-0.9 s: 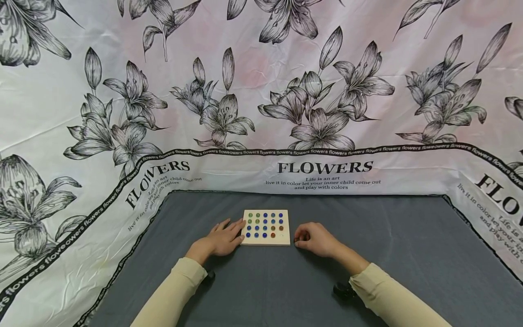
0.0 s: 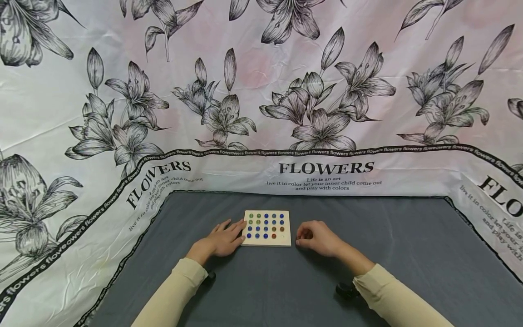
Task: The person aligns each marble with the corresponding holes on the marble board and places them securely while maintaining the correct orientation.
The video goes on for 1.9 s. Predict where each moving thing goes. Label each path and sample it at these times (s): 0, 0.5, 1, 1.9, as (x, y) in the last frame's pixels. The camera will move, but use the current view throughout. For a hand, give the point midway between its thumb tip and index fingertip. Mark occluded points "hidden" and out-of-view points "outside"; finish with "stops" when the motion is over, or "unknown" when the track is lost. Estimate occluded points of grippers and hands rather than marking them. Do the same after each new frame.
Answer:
small red marble: (297, 238) (294, 232) (290, 230) hidden
right hand: (301, 240) (298, 232) (293, 230) unknown

